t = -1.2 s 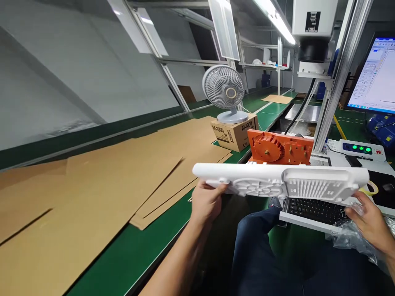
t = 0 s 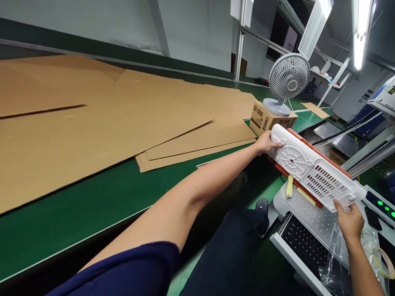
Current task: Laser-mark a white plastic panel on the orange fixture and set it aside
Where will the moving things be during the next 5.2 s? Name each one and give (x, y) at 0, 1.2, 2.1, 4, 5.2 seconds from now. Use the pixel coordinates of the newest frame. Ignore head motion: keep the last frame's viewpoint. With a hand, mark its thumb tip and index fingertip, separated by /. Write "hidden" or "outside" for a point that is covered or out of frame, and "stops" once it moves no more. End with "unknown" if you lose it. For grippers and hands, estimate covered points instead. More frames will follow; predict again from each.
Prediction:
white plastic panel: (312, 169) (307, 165) (301, 162) stops
clear plastic bag: (346, 261) (347, 266) outside hidden outside
right hand: (335, 198)/(341, 203) (337, 203)/(343, 204) (353, 286)/(350, 280) unknown

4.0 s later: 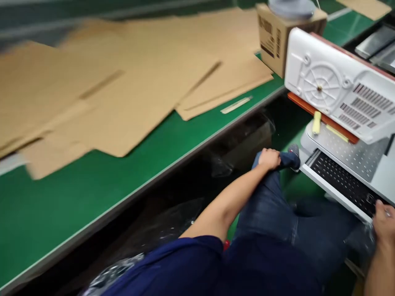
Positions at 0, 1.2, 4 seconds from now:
left hand: (280, 158)/(278, 159) (310, 185)/(306, 186) (275, 169)/(277, 166)

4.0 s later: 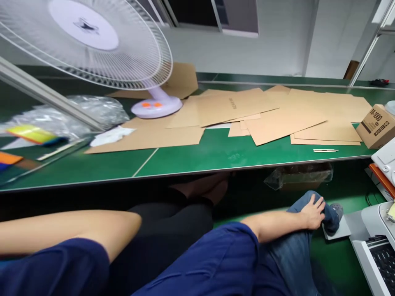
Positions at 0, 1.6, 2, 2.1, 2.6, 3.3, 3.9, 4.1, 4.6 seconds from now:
white plastic panel: (388, 160) (388, 160) (388, 160) (388, 160) (388, 160) (388, 160) outside stops

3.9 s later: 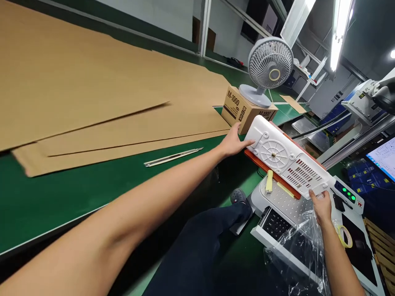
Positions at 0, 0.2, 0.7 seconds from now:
left hand: (254, 143)/(242, 125) (260, 145)/(252, 133) (260, 144)/(253, 136)

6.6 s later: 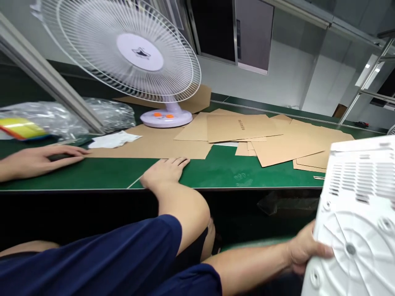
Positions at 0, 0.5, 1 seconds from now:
white plastic panel: hidden (273, 138) (266, 147)
clear plastic bag: hidden (280, 163) (261, 170)

